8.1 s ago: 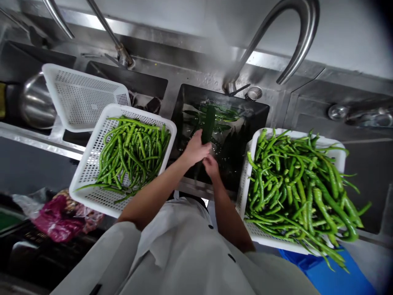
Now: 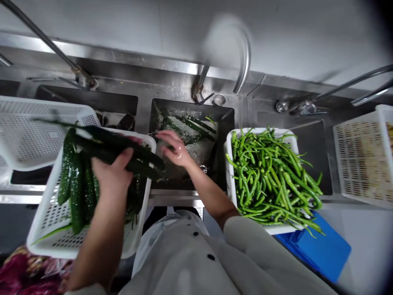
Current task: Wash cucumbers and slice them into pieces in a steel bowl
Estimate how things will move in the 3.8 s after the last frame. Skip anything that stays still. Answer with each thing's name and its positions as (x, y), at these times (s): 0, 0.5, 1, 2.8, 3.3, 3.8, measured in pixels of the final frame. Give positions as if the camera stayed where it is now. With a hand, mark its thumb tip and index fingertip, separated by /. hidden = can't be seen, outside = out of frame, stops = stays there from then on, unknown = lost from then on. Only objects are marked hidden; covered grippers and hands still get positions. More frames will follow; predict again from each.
bunch of cucumbers: (117, 152) (108, 180) (104, 180) stops
left hand: (130, 150)/(117, 144) (118, 168)/(98, 160) (177, 168)/(169, 150) (80, 198)/(66, 202) (65, 202)/(48, 191) (129, 189)/(130, 181)

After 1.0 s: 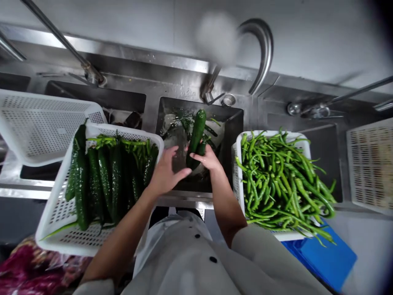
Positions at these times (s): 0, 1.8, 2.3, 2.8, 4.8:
dark green cucumber: hidden hidden hidden (175, 152) (113, 167)
left hand: (186, 169)/(178, 150) (88, 195)/(75, 197) (75, 199)/(58, 187) (137, 189)/(138, 180) (117, 182)/(115, 173)

